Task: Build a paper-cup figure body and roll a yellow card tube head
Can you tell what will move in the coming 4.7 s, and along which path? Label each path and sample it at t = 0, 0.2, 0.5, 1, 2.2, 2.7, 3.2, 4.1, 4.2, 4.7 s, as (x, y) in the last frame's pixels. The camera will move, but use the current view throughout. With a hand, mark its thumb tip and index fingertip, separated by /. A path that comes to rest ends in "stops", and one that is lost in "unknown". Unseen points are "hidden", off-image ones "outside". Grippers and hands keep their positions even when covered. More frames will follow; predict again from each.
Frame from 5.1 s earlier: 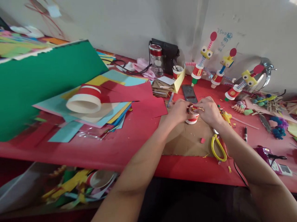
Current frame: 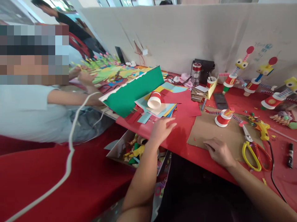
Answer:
red card sheet with cut edge: (182, 101) (183, 100) (180, 102) (178, 96) (173, 87) (176, 87) (169, 84) (165, 84) stops
stack of assorted coloured card sheets: (165, 110) (165, 110) (165, 110) (165, 110) (165, 110) (175, 100) (170, 96) (172, 95) (173, 96) (173, 97)
left hand: (175, 123)/(176, 118) (184, 112)/(182, 104) (176, 103)/(175, 100) (180, 103)/(181, 96) (169, 95)/(171, 96) (176, 104)/(175, 95) (169, 100)/(169, 92) (168, 98)/(167, 92) (169, 99)/(167, 91) (168, 101)/(166, 91)
right hand: (207, 143)/(202, 145) (207, 143)/(202, 144) (206, 143)/(201, 145) (206, 144)/(200, 145) (207, 145)/(201, 145) (207, 144)/(201, 145) (207, 145)/(201, 145) (167, 104)/(167, 103) (166, 105)/(167, 104) (168, 108)/(168, 105)

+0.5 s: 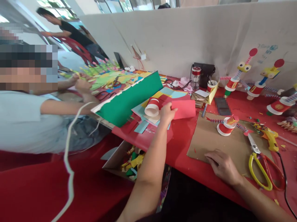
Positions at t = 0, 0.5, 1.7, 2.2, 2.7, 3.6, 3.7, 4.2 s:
red card sheet with cut edge: (180, 109) (177, 102) (172, 93) (175, 92) (168, 90) (163, 90) stops
stack of assorted coloured card sheets: (159, 113) (159, 113) (159, 113) (174, 105) (170, 101) (171, 100) (172, 102) (172, 103)
left hand: (175, 109)/(174, 106) (180, 109)/(181, 102) (167, 101)/(170, 101) (175, 110)/(174, 101) (168, 106)/(168, 98) (167, 105)/(165, 98) (167, 105)/(165, 97) (167, 107)/(164, 97)
right hand: (208, 156)/(203, 158) (208, 157)/(202, 158) (210, 158)/(202, 158) (210, 157)/(203, 158) (209, 158)/(202, 158) (165, 111)/(166, 110) (165, 112)/(165, 111) (167, 115)/(167, 111)

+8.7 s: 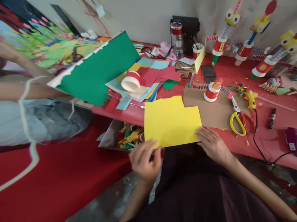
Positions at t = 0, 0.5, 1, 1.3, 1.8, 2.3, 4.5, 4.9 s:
red and white paper-cup figure body with spring arms: (212, 93) (212, 93) (212, 93) (212, 93) (212, 93) (213, 87) stops
yellow card sheet with notched corner: (171, 123) (172, 124) (182, 126) (188, 126) (199, 130) (197, 127) (199, 120) (199, 120)
left hand: (162, 147)/(156, 143) (153, 134)/(147, 131) (161, 134)/(158, 127) (165, 132)/(161, 122) (177, 132)/(171, 123) (174, 128)/(170, 120) (193, 146)/(199, 139) (158, 87)/(160, 87)
right hand: (200, 142)/(193, 136) (200, 140)/(194, 135) (215, 145)/(208, 145) (217, 145)/(212, 145) (222, 107)/(225, 92) (210, 92)/(215, 76) (222, 137)/(219, 132) (222, 133)/(222, 126)

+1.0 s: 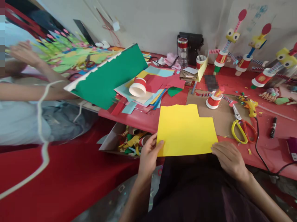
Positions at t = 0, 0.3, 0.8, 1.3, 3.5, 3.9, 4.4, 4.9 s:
red and white paper-cup figure body with spring arms: (214, 101) (214, 101) (214, 101) (216, 95) stops
yellow card sheet with notched corner: (185, 131) (191, 132) (202, 136) (199, 133) (202, 127) stops
red card sheet with cut edge: (165, 82) (165, 82) (165, 82) (165, 82) (165, 82) (165, 82) (158, 81) (161, 81)
left hand: (165, 139)/(161, 131) (168, 137)/(164, 127) (179, 138)/(174, 128) (177, 134)/(173, 125) (197, 151)/(203, 145) (163, 94)/(166, 94) (176, 83)/(179, 78) (156, 91)/(155, 91)
right hand: (218, 152)/(210, 152) (219, 152)/(215, 152) (224, 115)/(228, 101) (212, 100)/(217, 85) (224, 144)/(222, 139) (225, 141)/(224, 133) (224, 142)/(223, 136) (224, 141)/(223, 137)

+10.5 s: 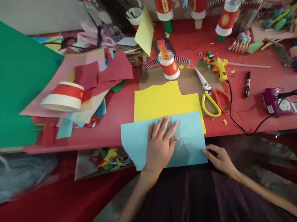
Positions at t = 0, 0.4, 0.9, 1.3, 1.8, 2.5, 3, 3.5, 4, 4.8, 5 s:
right hand: (202, 149)/(203, 156) (202, 148)/(201, 153) (203, 147)/(201, 153) (203, 147)/(202, 153) (203, 147)/(201, 152) (203, 146)/(202, 153) (203, 146)/(202, 153) (208, 149)/(203, 138) (208, 148)/(203, 133) (207, 145)/(199, 133) (210, 142)/(205, 125)

